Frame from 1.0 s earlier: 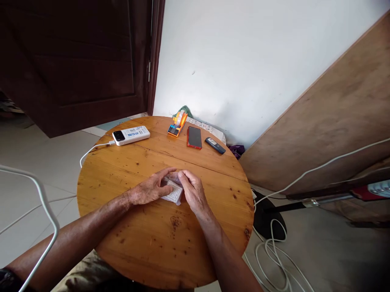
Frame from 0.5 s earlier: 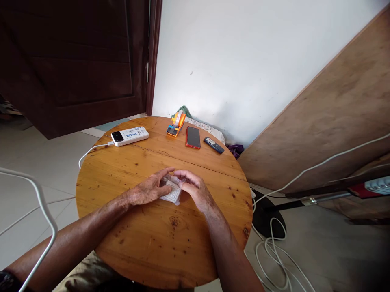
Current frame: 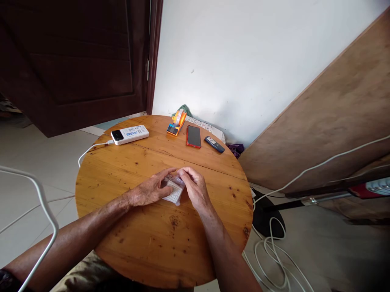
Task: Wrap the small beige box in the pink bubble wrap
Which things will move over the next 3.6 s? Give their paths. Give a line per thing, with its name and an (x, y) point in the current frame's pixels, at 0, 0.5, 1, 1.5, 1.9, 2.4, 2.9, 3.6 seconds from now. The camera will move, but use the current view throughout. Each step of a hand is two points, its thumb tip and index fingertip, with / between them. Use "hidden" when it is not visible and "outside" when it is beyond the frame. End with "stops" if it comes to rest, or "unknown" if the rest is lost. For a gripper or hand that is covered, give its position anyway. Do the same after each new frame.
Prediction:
left hand: (172, 188)/(177, 170) (172, 189)/(176, 169) (173, 189)/(179, 170) (173, 186)/(177, 171) (172, 181)/(173, 171) (169, 180)/(172, 176) (171, 177)/(174, 176) (163, 173)/(168, 170)
right hand: (180, 171)/(177, 177) (182, 185)/(174, 175) (176, 176)/(171, 176) (180, 173)/(176, 176) (179, 181)/(172, 181) (178, 186)/(168, 183) (175, 189)/(168, 180) (173, 191)/(168, 182)

